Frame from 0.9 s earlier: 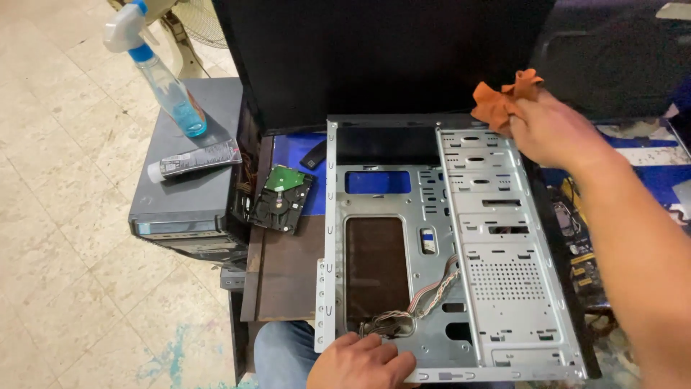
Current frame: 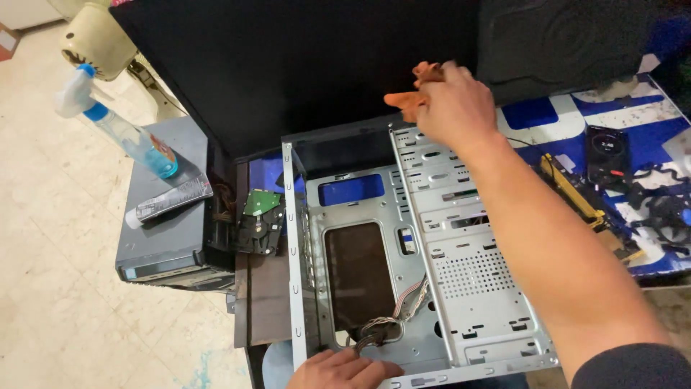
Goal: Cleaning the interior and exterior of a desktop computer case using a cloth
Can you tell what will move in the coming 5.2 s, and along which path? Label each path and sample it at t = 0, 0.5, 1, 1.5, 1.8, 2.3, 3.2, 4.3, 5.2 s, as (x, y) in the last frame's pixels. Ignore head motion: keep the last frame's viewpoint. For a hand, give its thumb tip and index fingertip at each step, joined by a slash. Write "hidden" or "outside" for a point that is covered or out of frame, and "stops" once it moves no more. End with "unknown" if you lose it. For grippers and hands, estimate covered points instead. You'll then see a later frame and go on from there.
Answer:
orange cleaning cloth: (419, 93) (367, 118) (376, 107) (370, 108) (376, 105) (437, 107) (450, 123) (467, 114) (496, 175)
left hand: outside/(396, 372) (348, 206)/(325, 151) (346, 192)/(329, 135) (354, 197)/(336, 138) (357, 196)/(340, 140) (354, 193)/(340, 140) (350, 193)/(333, 138) (351, 190)/(335, 139) (342, 200)/(334, 139)
right hand: (423, 108)/(417, 93) (381, 130)/(368, 110) (388, 126)/(370, 112) (383, 129)/(371, 120) (383, 115)/(372, 108) (442, 107)/(442, 85) (474, 151)/(451, 125) (489, 137)/(460, 112) (513, 209)/(493, 180)

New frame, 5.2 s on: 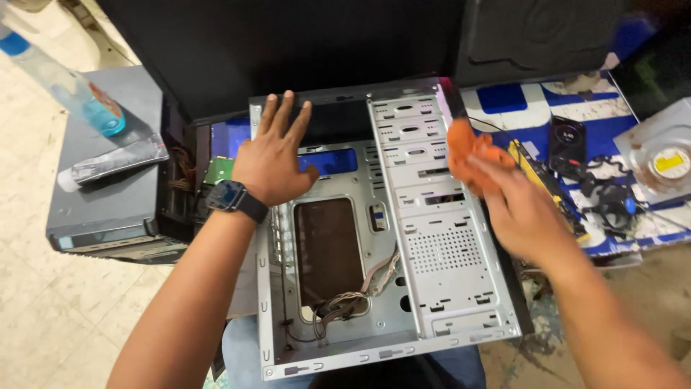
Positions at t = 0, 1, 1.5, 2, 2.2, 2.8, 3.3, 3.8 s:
orange cleaning cloth: (473, 155) (301, 90) (478, 140) (502, 253) (478, 173) (467, 185) (415, 216) (418, 219)
left hand: (314, 171)/(309, 104) (297, 160)/(278, 85) (308, 159)/(286, 91) (319, 164)/(289, 95) stops
right hand: (487, 190)/(469, 160) (315, 99)/(305, 108) (487, 160)/(463, 137) (519, 291)/(496, 250) (492, 203)/(473, 175) (494, 218)/(462, 187) (435, 239)/(401, 212) (441, 236)/(413, 217)

